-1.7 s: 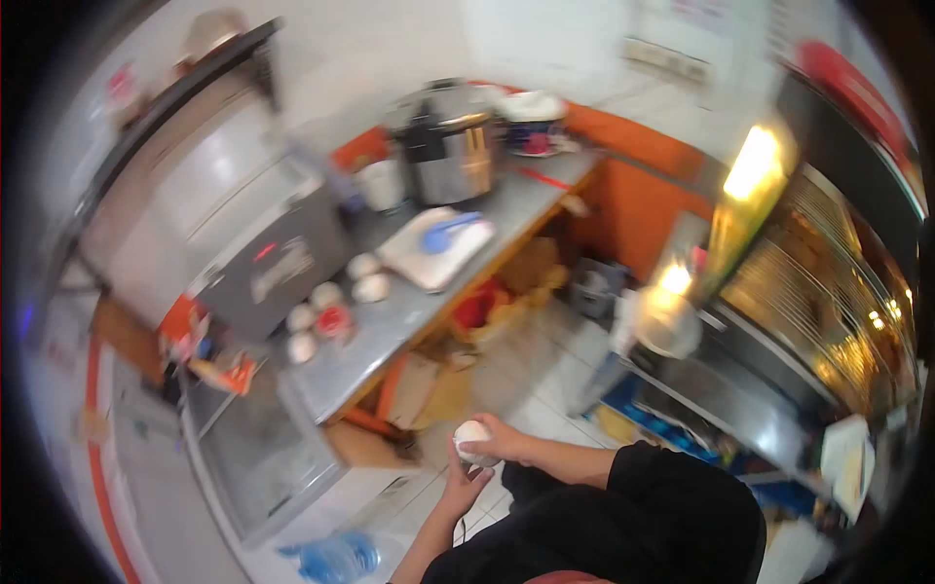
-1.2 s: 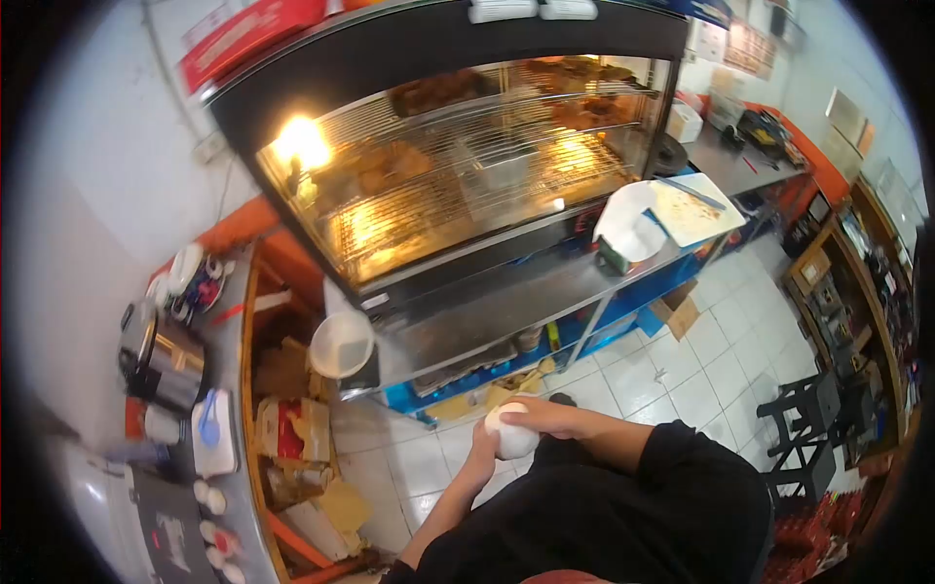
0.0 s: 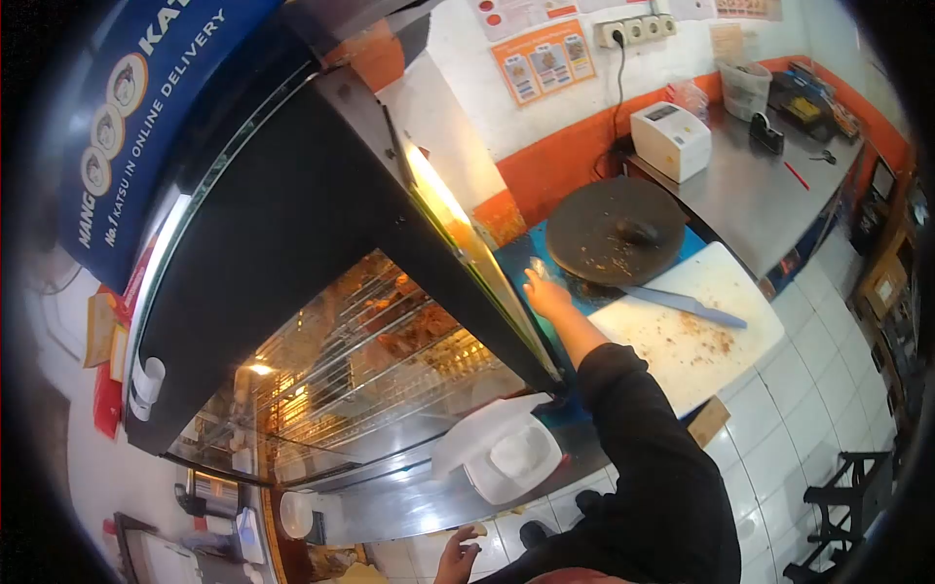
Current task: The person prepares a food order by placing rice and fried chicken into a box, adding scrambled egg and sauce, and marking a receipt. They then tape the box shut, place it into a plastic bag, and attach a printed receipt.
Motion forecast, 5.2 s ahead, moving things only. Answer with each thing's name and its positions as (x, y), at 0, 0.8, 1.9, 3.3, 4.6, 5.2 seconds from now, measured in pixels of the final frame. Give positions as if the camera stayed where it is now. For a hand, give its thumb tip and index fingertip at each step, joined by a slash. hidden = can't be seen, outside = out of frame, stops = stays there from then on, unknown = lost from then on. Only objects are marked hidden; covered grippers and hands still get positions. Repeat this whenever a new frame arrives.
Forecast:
sliding glass door of the food warmer: (234, 423) (234, 423) (252, 441) (286, 422) hidden hidden
piece of fried chicken: hidden hidden (241, 442) (228, 432) (613, 255) (588, 218)
left hand: (475, 544)/(469, 529) (481, 496)/(476, 484) (249, 459)/(229, 455) (291, 459)/(268, 446) (291, 473)/(267, 470) outside
right hand: (524, 286)/(524, 269) (509, 485)/(506, 478) (301, 497)/(316, 468) (235, 444)/(232, 434) (625, 260)/(625, 251) (620, 228)/(625, 210)

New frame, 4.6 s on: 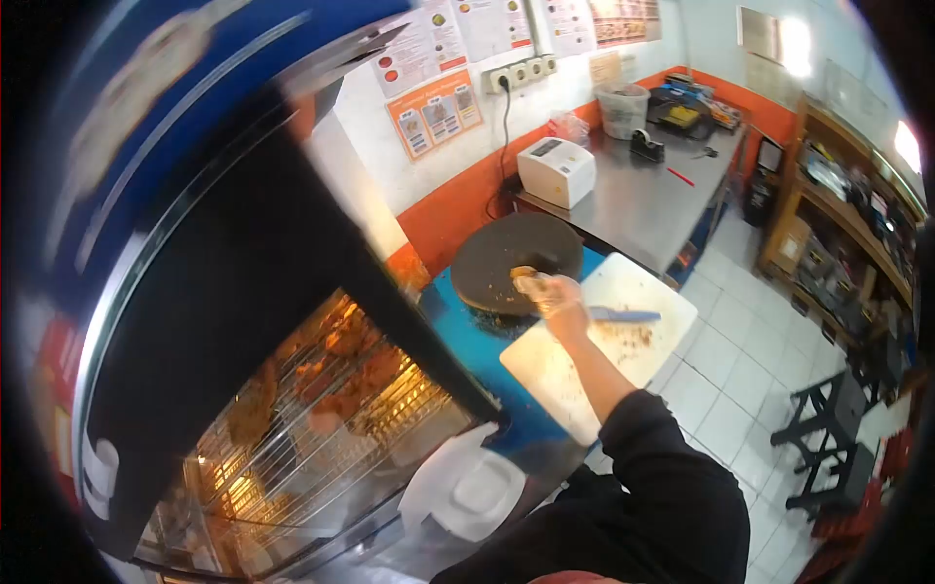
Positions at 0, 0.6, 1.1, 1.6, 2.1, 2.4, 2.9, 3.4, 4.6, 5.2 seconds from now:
piece of fried chicken: (526, 279) (497, 252) (497, 252) (497, 252) (497, 252) (497, 252) (497, 252) (485, 271) (470, 463) (490, 478)
dark stone pestle: (542, 264) (538, 248) (482, 229) (487, 259) (475, 224) (477, 254) (505, 229) (513, 268) stops
left hand: (261, 561)/(236, 562) outside outside outside outside outside outside outside outside outside
right hand: (537, 282)/(535, 274) (522, 259)/(524, 242) (487, 241)/(485, 221) (493, 273)/(482, 256) (485, 235)/(484, 215) (482, 256)/(475, 234) (502, 236)/(505, 220) (466, 279)/(460, 255) (463, 473)/(453, 455) (491, 476)/(478, 470)

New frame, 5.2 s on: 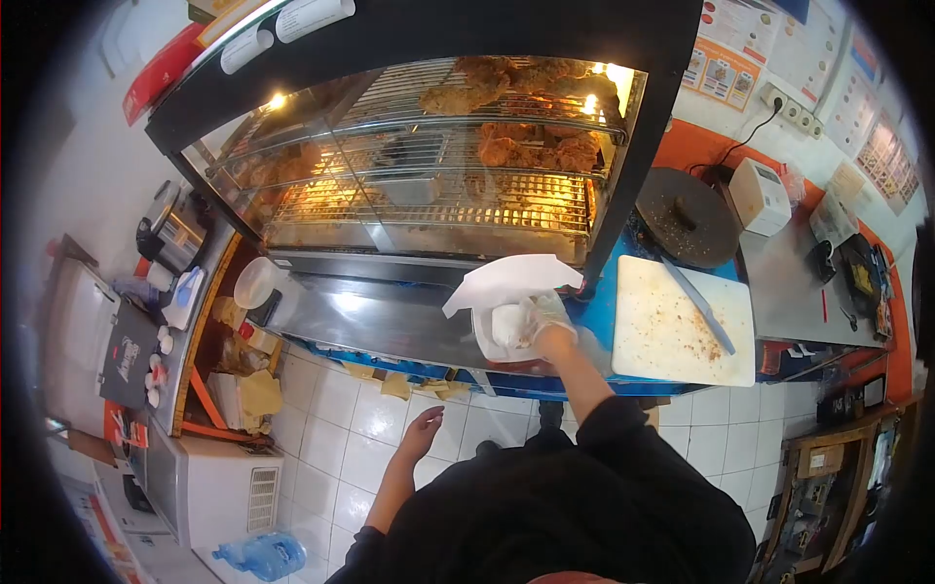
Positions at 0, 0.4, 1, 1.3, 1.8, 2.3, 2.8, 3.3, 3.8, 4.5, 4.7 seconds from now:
white wrapped rice ball: (508, 324) (508, 324) (508, 324) (508, 324) (508, 324) (505, 337) (468, 404) (562, 434) (756, 438) (811, 342) (818, 322)
paper takeout box: (514, 314) (514, 314) (514, 314) (514, 314) (516, 316) (512, 331) (477, 398) (582, 440) (766, 438) (818, 341) (825, 322)
piece of fried chicken: (538, 321) (541, 328) (541, 328) (541, 328) (541, 328) (537, 340) (503, 408) (593, 457) (766, 453) (820, 356) (826, 332)
white order receipt: (245, 50) (245, 50) (245, 50) (245, 50) (245, 50) (245, 50) (303, 198) (695, 495) (724, 559) (841, 392) (870, 310)
left hand: (440, 418)/(442, 409) (491, 379)/(493, 369) (488, 361)/(482, 346) (465, 379)/(459, 367) (480, 347)/(463, 337) (474, 345)/(467, 347) (422, 409)/(428, 412) (523, 425)/(525, 423) (748, 424)/(742, 430) (804, 331)/(800, 340) (813, 315)/(808, 324)
right hand: (541, 320)/(537, 308) (542, 376)/(507, 383) (679, 177)/(693, 169) (603, 215)/(604, 205) (649, 226)/(637, 234) (254, 131)/(240, 89) (323, 208)/(316, 192) (705, 487)/(704, 480) (732, 559)/(733, 554) (844, 392)/(847, 386) (870, 317)/(873, 311)

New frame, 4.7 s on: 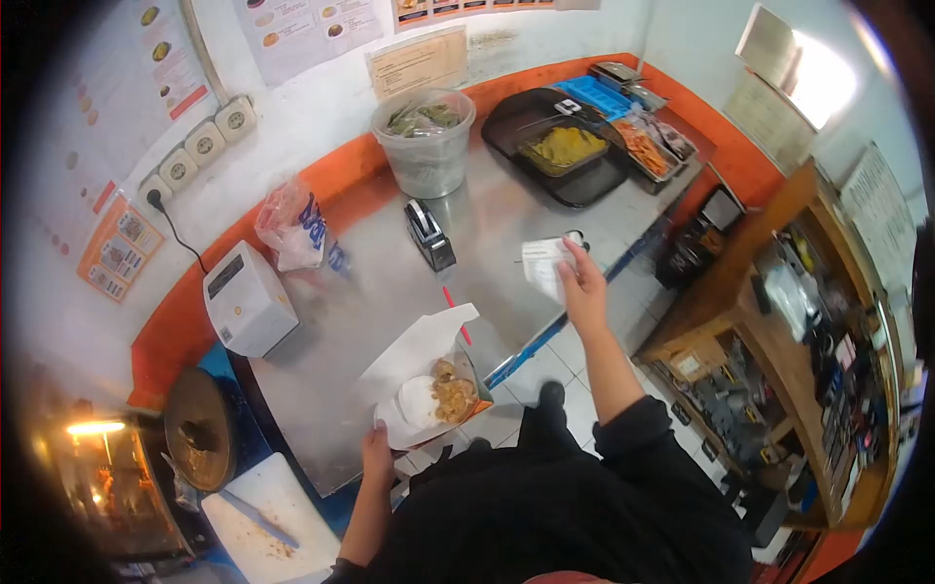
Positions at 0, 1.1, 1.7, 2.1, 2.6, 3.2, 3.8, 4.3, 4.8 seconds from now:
white wrapped rice ball: (418, 400) (484, 282) stops
paper takeout box: (430, 390) (490, 273) (494, 266) stops
piece of fried chicken: (453, 393) (512, 273) stops
white order receipt: (546, 266) (546, 291) stops
black-handled scissors: (574, 242) (574, 242) (560, 224) (571, 221) stops
black mesh food cover: (557, 145) (557, 145) (557, 145) (557, 145) (564, 123) (531, 60) stops
dark serving scoop: hidden hidden hidden hidden hidden hidden (568, 128) (561, 153) (549, 168)
left hand: (380, 420)/(396, 422) (459, 300)/(460, 314) (472, 291)/(465, 300) (467, 315)/(457, 314) (511, 295)/(494, 292) (566, 195)/(558, 183) (553, 171)/(554, 181) (554, 175)/(557, 184) (554, 181)/(555, 189)
right hand: (558, 274)/(562, 251) (548, 271)/(547, 259) (569, 230)/(568, 215) (605, 184)/(599, 202) (601, 154)/(598, 166) (574, 107)/(574, 106) (579, 125)/(581, 125) (570, 155)/(571, 154) (561, 157)/(563, 163)

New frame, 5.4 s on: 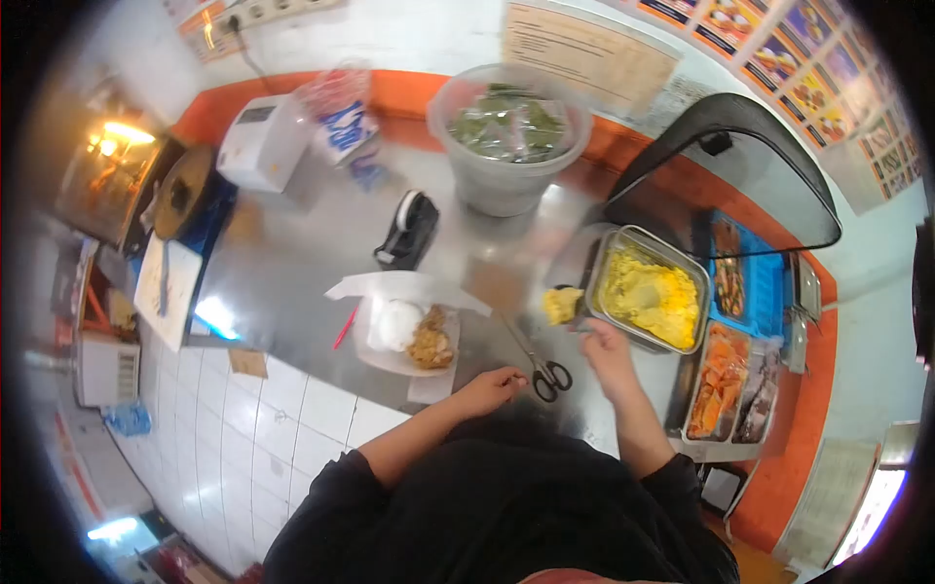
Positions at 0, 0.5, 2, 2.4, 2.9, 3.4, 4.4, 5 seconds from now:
dark serving scoop: (565, 305) (423, 301) (623, 295) stops
portion of scrambled egg: (560, 304) (416, 316) (424, 307) stops
orange sauce packet: hidden hidden (727, 391) (758, 400) (419, 333) (437, 334) stops
clear packet of green sauce: hidden hidden hidden hidden hidden hidden (475, 137) (420, 343)
red pen: (345, 328) (345, 328) (345, 328) (345, 328) (345, 328) (345, 321) (347, 322) (322, 324)
left hand: (523, 382)/(525, 379) (428, 412)/(435, 408) (370, 362)/(345, 339) (352, 388)/(327, 370) (344, 381)/(330, 362) (344, 339)/(334, 330) (321, 360)/(310, 346) (323, 350)/(320, 348)
right hand: (581, 334)/(575, 326) (438, 342)/(427, 314) (729, 402)/(731, 404) (746, 400)/(748, 402) (414, 366)/(427, 354) (566, 390)/(561, 396) (484, 138)/(490, 136) (438, 336)/(441, 324)

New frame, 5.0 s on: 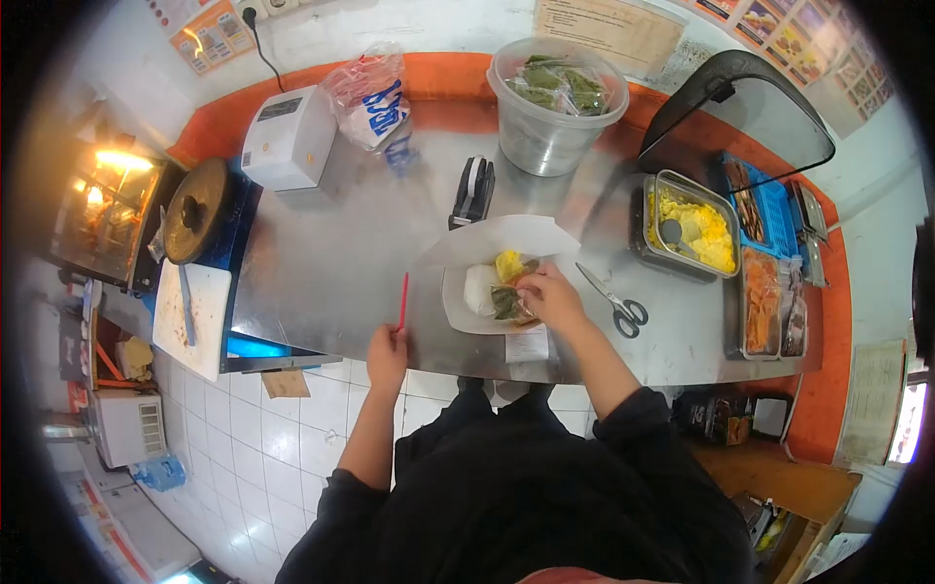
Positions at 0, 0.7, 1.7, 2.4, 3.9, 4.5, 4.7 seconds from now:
red pen: (403, 302) (601, 372) (529, 375) (600, 345) (705, 556) hidden hidden
smartphone with red and white wallpaper: hidden hidden hidden hidden (671, 582) outside outside
left hand: (405, 332)/(399, 331) (515, 361)/(503, 340) (510, 368)/(499, 334) (508, 374)/(500, 335) (672, 574)/(665, 572) outside outside
right hand: (528, 290)/(529, 278) (583, 354)/(587, 351) (519, 365)/(527, 360) (605, 350)/(613, 338) outside outside outside

